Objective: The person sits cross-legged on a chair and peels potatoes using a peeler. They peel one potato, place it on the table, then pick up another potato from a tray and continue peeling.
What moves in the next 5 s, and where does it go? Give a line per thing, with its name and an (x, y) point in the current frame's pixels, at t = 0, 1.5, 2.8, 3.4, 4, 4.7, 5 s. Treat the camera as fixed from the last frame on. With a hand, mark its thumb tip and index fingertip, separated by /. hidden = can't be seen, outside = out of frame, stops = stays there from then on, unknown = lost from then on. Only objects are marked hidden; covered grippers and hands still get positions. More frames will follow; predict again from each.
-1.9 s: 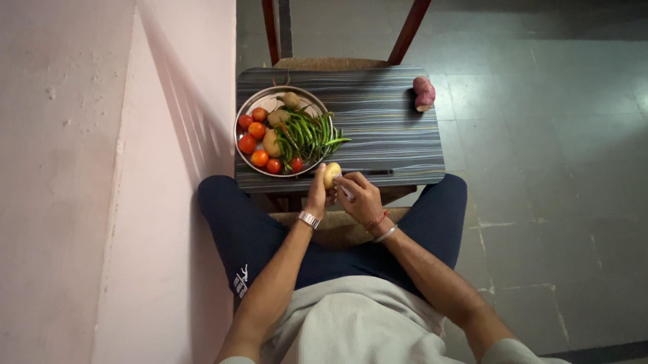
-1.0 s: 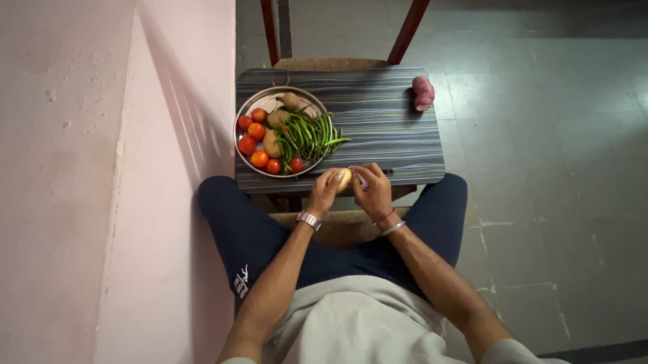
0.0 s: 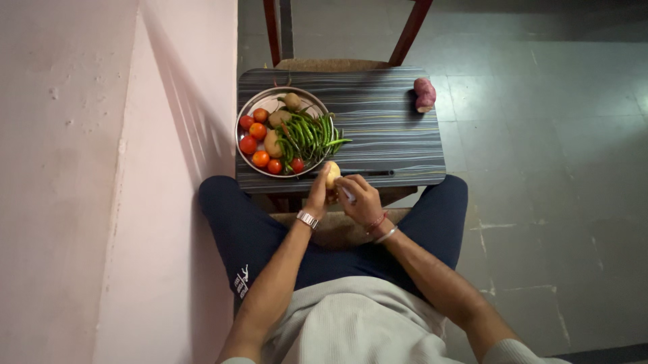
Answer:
small lavender peeler: (347, 193) (346, 193) (356, 182) (349, 189) (344, 195) (351, 188) (342, 196)
right hand: (338, 189)/(337, 179) (340, 190)/(339, 182) (349, 178)/(350, 172) (342, 185)/(342, 179) (336, 193)/(335, 184) (343, 184)/(342, 176) (334, 193)/(332, 185)

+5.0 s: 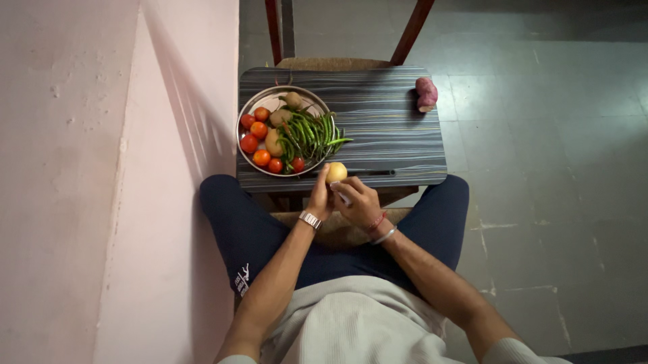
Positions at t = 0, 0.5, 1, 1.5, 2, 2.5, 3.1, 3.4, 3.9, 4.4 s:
small lavender peeler: (343, 196) (357, 184) (355, 186) (347, 190) (361, 179) (353, 187) (349, 190) (356, 183) (348, 191) (360, 180)
left hand: (325, 166)/(340, 172) (328, 167)/(341, 179) (329, 168)/(341, 175) (333, 168)/(339, 166) (339, 170)/(347, 175) (332, 167)/(340, 168) (336, 168)/(338, 168) (340, 168)/(341, 170) (333, 166)/(331, 167) (329, 164)/(339, 170)
right hand: (336, 194)/(333, 185) (348, 179)/(349, 172) (346, 181)/(346, 175) (341, 189)/(339, 180) (353, 176)/(353, 169) (344, 183)/(344, 175) (342, 188)/(340, 178) (348, 179)/(347, 172) (341, 189)/(338, 179) (351, 174)/(351, 167)

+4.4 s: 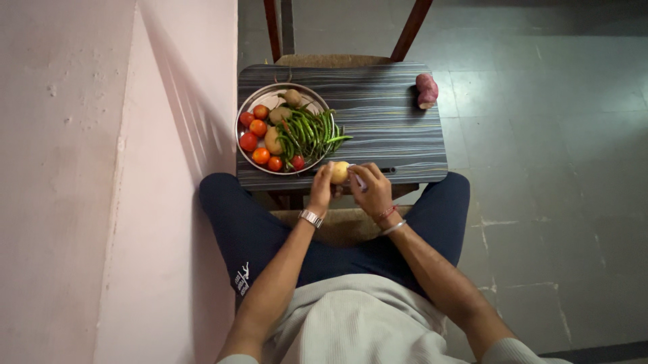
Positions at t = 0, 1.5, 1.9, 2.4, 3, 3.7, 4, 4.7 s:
small lavender peeler: (359, 180) (352, 185) (345, 191) (351, 184) (349, 189) (344, 191) (359, 179) (349, 187)
left hand: (328, 164)/(338, 170) (333, 165)/(346, 182) (325, 161)/(343, 177) (322, 162)/(340, 179) (328, 163)/(343, 178) (325, 162)/(339, 172) (335, 165)/(344, 178) (330, 163)/(339, 172)
right hand: (350, 174)/(350, 167) (345, 180)/(344, 173) (338, 189)/(335, 179) (342, 180)/(341, 173) (341, 185)/(340, 177) (337, 190)/(334, 181) (350, 174)/(350, 168) (341, 182)/(340, 174)

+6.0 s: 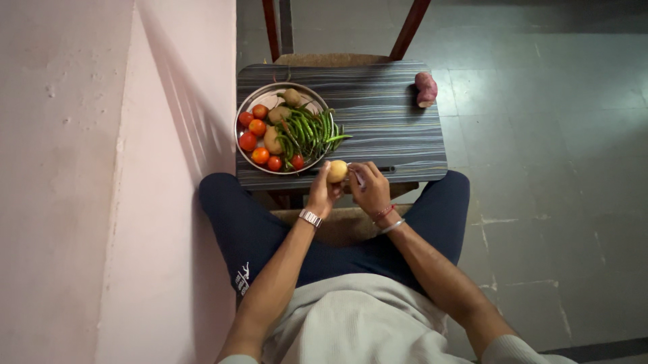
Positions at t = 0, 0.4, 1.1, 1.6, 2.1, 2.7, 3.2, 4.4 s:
small lavender peeler: (358, 178) (353, 185) (346, 189) (357, 179) (348, 187) (347, 189) (341, 192) (356, 181)
left hand: (326, 163)/(340, 171) (323, 163)/(336, 169) (323, 165)/(336, 166) (325, 163)/(341, 170) (322, 162)/(335, 167) (324, 164)/(332, 161) (325, 163)/(333, 159) (336, 167)/(340, 164)
right hand: (351, 173)/(350, 165) (343, 179)/(343, 172) (339, 185)/(336, 177) (348, 174)/(348, 168) (340, 182)/(340, 176) (338, 186)/(337, 177) (333, 191)/(331, 183) (346, 177)/(347, 170)

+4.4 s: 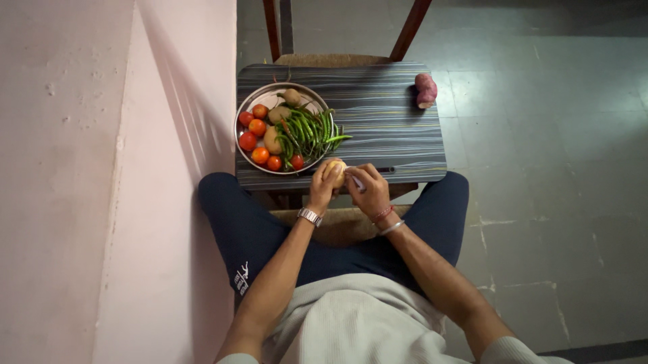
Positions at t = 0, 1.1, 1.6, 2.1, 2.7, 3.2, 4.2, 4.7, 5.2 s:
small lavender peeler: (356, 181) (349, 191) (356, 181) (345, 192) (343, 196) (363, 180) (357, 185) (362, 180) (356, 183)
left hand: (337, 167)/(341, 164) (324, 162)/(343, 167) (337, 167)/(348, 167) (333, 167)/(341, 174) (323, 164)/(341, 175) (345, 178)/(350, 167) (341, 172)/(350, 176) (338, 172)/(350, 177) (330, 168)/(346, 177)
right hand: (347, 177)/(347, 169) (339, 188)/(337, 179) (346, 175)/(347, 169) (336, 189)/(337, 181) (334, 194)/(332, 188) (353, 173)/(353, 168) (348, 178)/(348, 170) (353, 171)/(351, 165) (345, 174)/(345, 167)

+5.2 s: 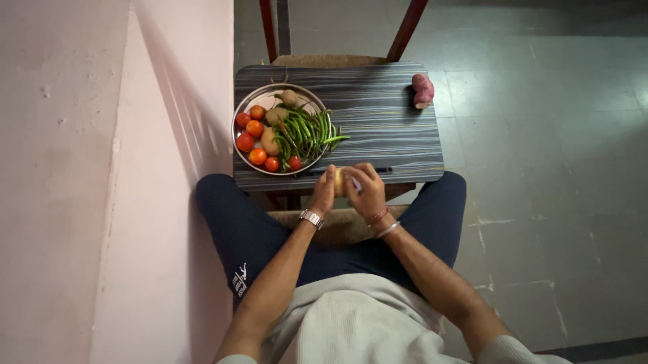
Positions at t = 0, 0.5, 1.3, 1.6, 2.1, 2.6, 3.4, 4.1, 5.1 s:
pale yellow potato: (339, 180) (335, 173) (331, 172) (331, 175) (327, 174) (325, 171) (328, 173) (335, 173) (335, 172)
small lavender peeler: (355, 183) (345, 193) (344, 193) (351, 185) (347, 187) (347, 186) (352, 184) stops
left hand: (329, 168)/(345, 177) (323, 163)/(338, 177) (316, 162)/(334, 175) (324, 163)/(334, 168) (314, 163)/(328, 167) (311, 161)/(330, 174) (315, 162)/(333, 161) (326, 163)/(340, 176) (324, 163)/(339, 178)
right hand: (344, 174)/(344, 167) (336, 188)/(332, 179) (334, 188)/(331, 181) (342, 179)/(340, 170) (338, 182)/(338, 175) (339, 182)/(339, 176) (343, 179)/(344, 174) stops

